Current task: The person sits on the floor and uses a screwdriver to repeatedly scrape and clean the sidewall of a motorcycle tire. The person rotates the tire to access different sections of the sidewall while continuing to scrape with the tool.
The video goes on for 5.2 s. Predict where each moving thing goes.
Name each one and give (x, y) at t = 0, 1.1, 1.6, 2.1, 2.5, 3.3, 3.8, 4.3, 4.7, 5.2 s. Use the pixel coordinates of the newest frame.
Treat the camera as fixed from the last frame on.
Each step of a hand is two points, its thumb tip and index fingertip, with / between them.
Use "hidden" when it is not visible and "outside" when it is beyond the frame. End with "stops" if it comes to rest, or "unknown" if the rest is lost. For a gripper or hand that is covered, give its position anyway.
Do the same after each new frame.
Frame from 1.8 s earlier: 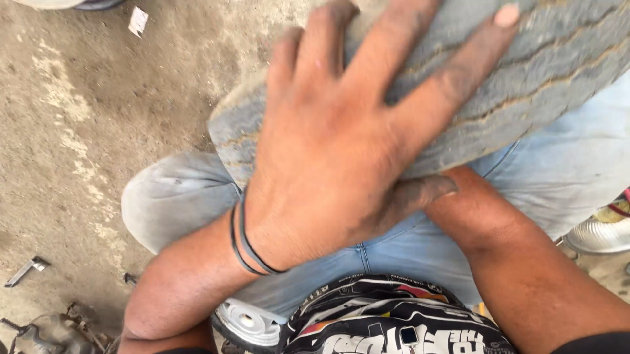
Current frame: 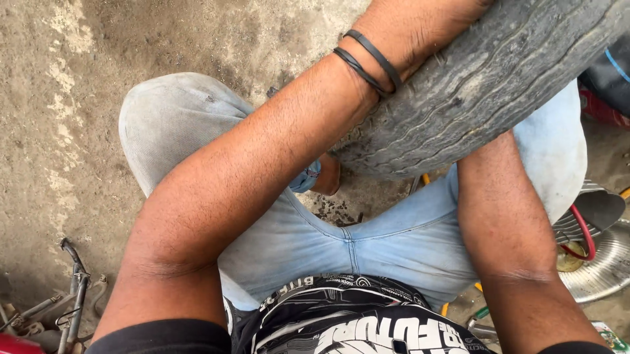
worn rubber tire: (482, 88) (476, 98) (515, 115) (530, 124) (512, 119) (486, 107) (488, 110) (483, 110) (499, 108) (505, 117)
right hand: (439, 39)/(408, 45) (547, 91)/(493, 71) (555, 160)/(535, 84) (541, 183)/(519, 99) (512, 182)/(514, 93) (505, 167)/(497, 85) (494, 167)/(493, 81) (494, 167)/(494, 80) (521, 170)/(498, 79) (548, 167)/(498, 79)

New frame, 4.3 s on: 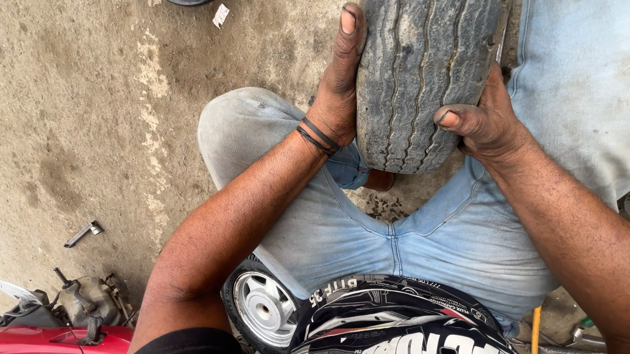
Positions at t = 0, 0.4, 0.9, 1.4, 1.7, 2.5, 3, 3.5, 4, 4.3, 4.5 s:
worn rubber tire: (425, 69) (429, 61) (428, 67) (432, 76) (428, 76) (429, 88) (536, 81) (548, 112) (536, 112) (530, 113) (530, 107)
red-handled screwdriver with spiral bit: hidden hidden hidden hidden hidden hidden outside (594, 246) (586, 237) (582, 238) (595, 246)
left hand: (370, 24)/outside (360, 32)/(432, 10) (360, 41)/(380, 8) (381, 109)/(344, 12) (386, 109)/(338, 14) (376, 89)/(385, 47) (522, 107)/(512, 65) (561, 148)/(558, 118) (550, 146)/(547, 117) (547, 149)/(549, 117) (535, 137)/(544, 125)
right hand: (440, 122)/(442, 37) (456, 116)/(439, 35) (476, 105)/(440, 35) (488, 100)/(448, 29) (504, 68)/(438, 32) (494, 7)/(519, 12) (623, 246)/outside (576, 247)/(594, 232) (571, 241)/(580, 231) (568, 240)/(579, 229) (570, 245)/(591, 225)

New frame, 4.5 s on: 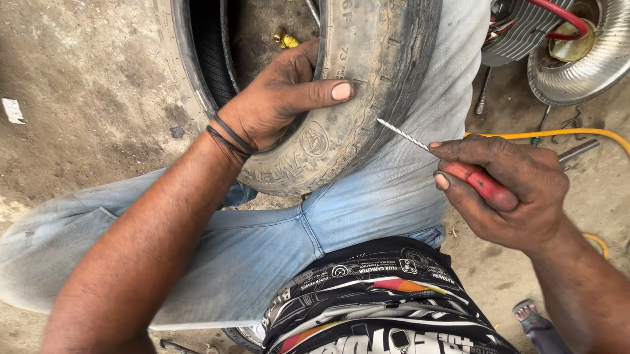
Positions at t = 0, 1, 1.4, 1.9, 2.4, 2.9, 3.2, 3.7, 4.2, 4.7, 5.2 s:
worn rubber tire: (330, 54) (272, 19) (277, 21) (271, 26) (266, 24) (253, 23) (256, 26) (257, 28) (265, 38) (303, 35) (274, 28)
red-handled screwdriver with spiral bit: (455, 167) (402, 135) (423, 131) (462, 52) (428, 162) (456, 45) (475, 126) (408, 122) (414, 172) (415, 184) (344, 25)
left hand: (348, 96)/(360, 55) (345, 88)/(377, 72) (345, 84)/(374, 66) (341, 87)/(372, 70) (338, 78)/(374, 65) (334, 78)/(374, 63) (334, 77)/(375, 57) (342, 82)/(377, 52) (342, 79)/(367, 56) (346, 77)/(371, 60) (345, 80)/(373, 65)
right hand: (437, 176)/(442, 150) (435, 180)/(409, 130) (431, 138)/(420, 112) (456, 93)/(455, 76) (416, 166)/(410, 142) (453, 79)/(440, 63) (477, 152)/(463, 121) (441, 153)/(401, 117) (414, 167)/(408, 146) (406, 180)/(414, 160) (379, 82)/(373, 57)

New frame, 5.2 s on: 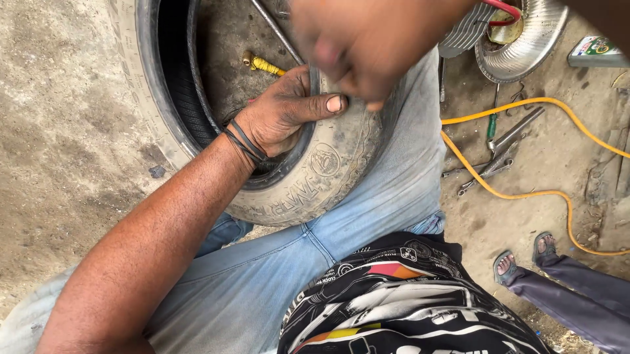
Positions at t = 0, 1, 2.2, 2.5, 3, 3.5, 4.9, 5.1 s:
worn rubber tire: (261, 69) (245, 62) (284, 85) (192, 109) (260, 92) (280, 90) (310, 87) (310, 88)
red-handled screwdriver with spiral bit: (330, 57) (399, 135) (417, 79) (426, 90) (442, 111) (410, 140) (423, 170) (438, 167)
left hand: (339, 106)/(357, 86) (338, 104)/(361, 80) (324, 111)/(341, 84) (323, 107)/(343, 83) (320, 107)/(342, 86) (331, 90)/(349, 74) (320, 93)/(321, 62) (320, 97)/(321, 68)
right hand: (372, 102)/(360, 80) (439, 161)/(412, 133) (407, 112)/(397, 102) (386, 133)/(383, 128) (423, 134)/(417, 115) (427, 154)/(424, 150) (406, 185)/(412, 145) (431, 178)/(430, 154)

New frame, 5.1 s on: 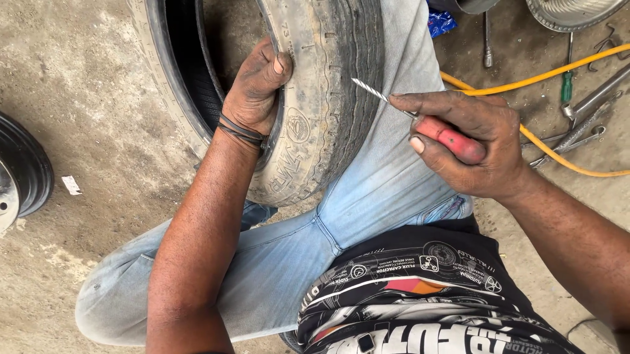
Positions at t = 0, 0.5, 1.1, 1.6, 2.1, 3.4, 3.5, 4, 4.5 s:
worn rubber tire: (281, 59) (279, 59) (270, 63) (236, 39) (207, 47) (191, 46) (193, 47) (195, 51) (196, 60)
red-handled screwdriver with spiral bit: (423, 125) (417, 122) (417, 115) (408, 96) (362, 107) hidden hidden (386, 99) (334, 107)
left hand: (283, 65)/(299, 36) (283, 67)/(305, 32) (281, 67)/(310, 31) (281, 83)/(312, 59) (275, 76)/(312, 53) (269, 78)/(311, 53) (270, 77)/(312, 54) (271, 70)/(312, 50) (271, 75)/(310, 51)
right hand: (420, 140)/(408, 109) (407, 134)/(395, 107) (410, 129)/(400, 101) (416, 119)/(381, 88) (435, 140)/(372, 95) (307, 96)/(315, 97) (297, 85)/(304, 84) (386, 119)/(368, 91) (356, 127)/(333, 101)

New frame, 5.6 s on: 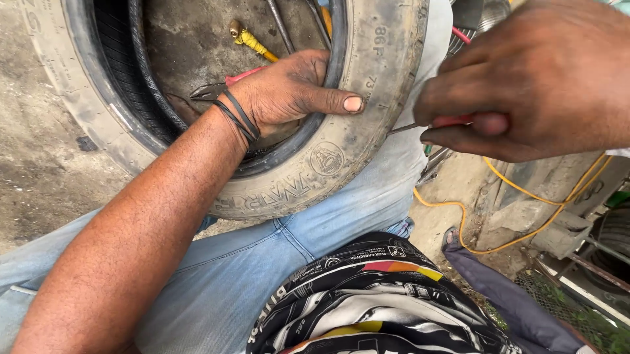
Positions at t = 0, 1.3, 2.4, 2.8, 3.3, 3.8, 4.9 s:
worn rubber tire: (241, 49) (280, 64) (293, 62) (260, 74) (284, 66) (288, 63) (264, 67)
red-handled screwdriver with spiral bit: (448, 121) (407, 174) (450, 107) (429, 95) (403, 79) (435, 153) (410, 174)
left hand: (358, 109)/(375, 88) (364, 101)/(369, 80) (352, 107)/(355, 86) (354, 105)/(363, 83) (351, 102)/(358, 77) (347, 100)/(354, 79) (360, 99)/(366, 82)
right hand: (446, 143)/(443, 123) (405, 210)/(409, 187) (442, 132)/(434, 115) (375, 117)/(365, 104) (391, 117)/(379, 101) (421, 161)/(427, 145) (424, 200)/(418, 180)

